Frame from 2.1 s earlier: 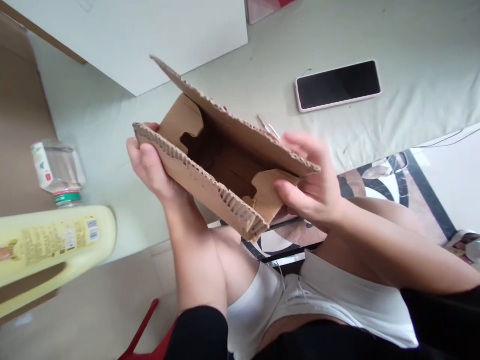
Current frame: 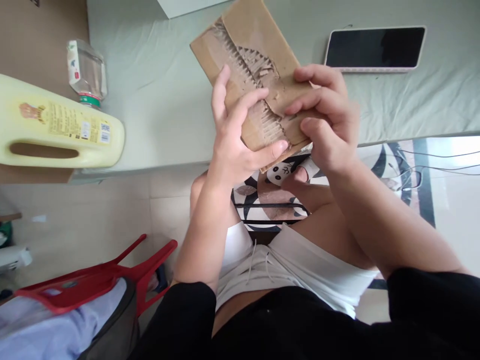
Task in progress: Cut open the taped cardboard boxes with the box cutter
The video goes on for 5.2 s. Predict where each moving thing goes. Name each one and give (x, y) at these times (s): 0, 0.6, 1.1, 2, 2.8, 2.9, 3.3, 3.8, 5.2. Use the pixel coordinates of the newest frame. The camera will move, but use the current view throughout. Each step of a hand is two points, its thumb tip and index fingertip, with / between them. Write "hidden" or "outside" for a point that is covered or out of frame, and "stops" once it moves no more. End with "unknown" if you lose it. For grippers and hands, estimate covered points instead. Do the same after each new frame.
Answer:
small brown cardboard box: (251, 80) (261, 76) (227, 99) (238, 104) (260, 122) (266, 121) (291, 109) (286, 102) (290, 106)
white box cutter: (285, 92) (285, 92) (285, 92) (285, 92) (301, 96) (319, 82) (321, 63) (306, 83) (302, 92)
left hand: (293, 150)/(266, 101) (312, 152)/(289, 99) (229, 168)/(192, 119) (200, 101)/(181, 68) (220, 106)/(213, 81) (223, 102)/(218, 79) (260, 93)/(254, 73) (258, 101)/(254, 77) (258, 96)/(256, 78)
right hand: (299, 126)/(287, 120) (302, 121)/(290, 78) (283, 107)/(263, 126) (284, 148)/(275, 142) (310, 103)/(306, 104) (325, 87)/(324, 88) (343, 78)/(319, 46) (329, 73)/(300, 71) (325, 95)/(309, 85)

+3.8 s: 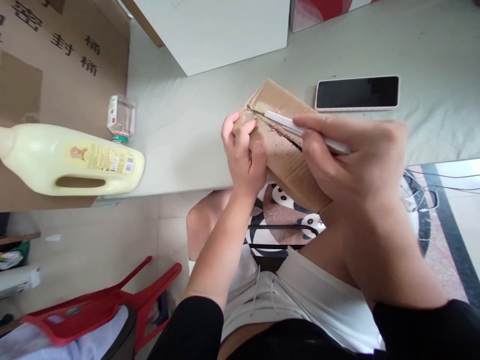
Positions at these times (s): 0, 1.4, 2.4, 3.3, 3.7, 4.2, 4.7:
small brown cardboard box: (283, 143) (288, 146) (287, 144) (285, 143) (285, 144) (286, 141) (301, 142)
white box cutter: (299, 129) (299, 134) (300, 134) (301, 136) (305, 139) (318, 148) (345, 135)
left hand: (259, 145)/(256, 124) (259, 141)/(258, 123) (258, 142)/(255, 122) (258, 139)/(258, 123) (258, 139)/(258, 123) (258, 142)/(254, 121) (293, 157)/(280, 126)
right hand: (314, 130)/(292, 124) (314, 144)/(301, 131) (315, 141)/(304, 131) (313, 145)/(305, 134) (317, 148)/(306, 144) (317, 149)/(303, 141) unknown

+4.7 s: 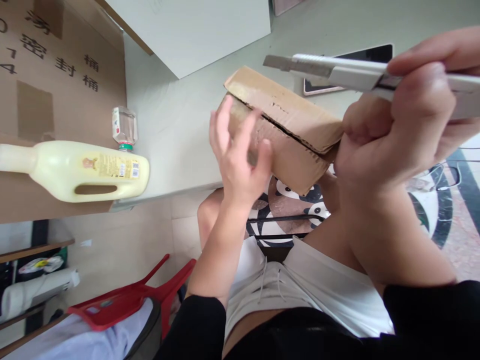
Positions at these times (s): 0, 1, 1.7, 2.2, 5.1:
small brown cardboard box: (281, 128) (277, 118) (218, 113) (218, 125) (244, 181)
white box cutter: (318, 115) (403, 53) (286, 125) (276, 132) (273, 137)
left hand: (273, 144)/(260, 115) (329, 176)/(302, 135) (195, 168)/(178, 157) (190, 166)/(192, 161) unknown

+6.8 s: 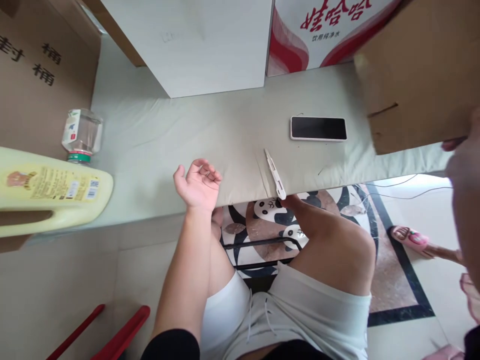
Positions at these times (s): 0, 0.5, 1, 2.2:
left hand: (177, 164)/(202, 164) (182, 162)/(206, 164) (177, 162)/(202, 165) (133, 187)/(151, 191)

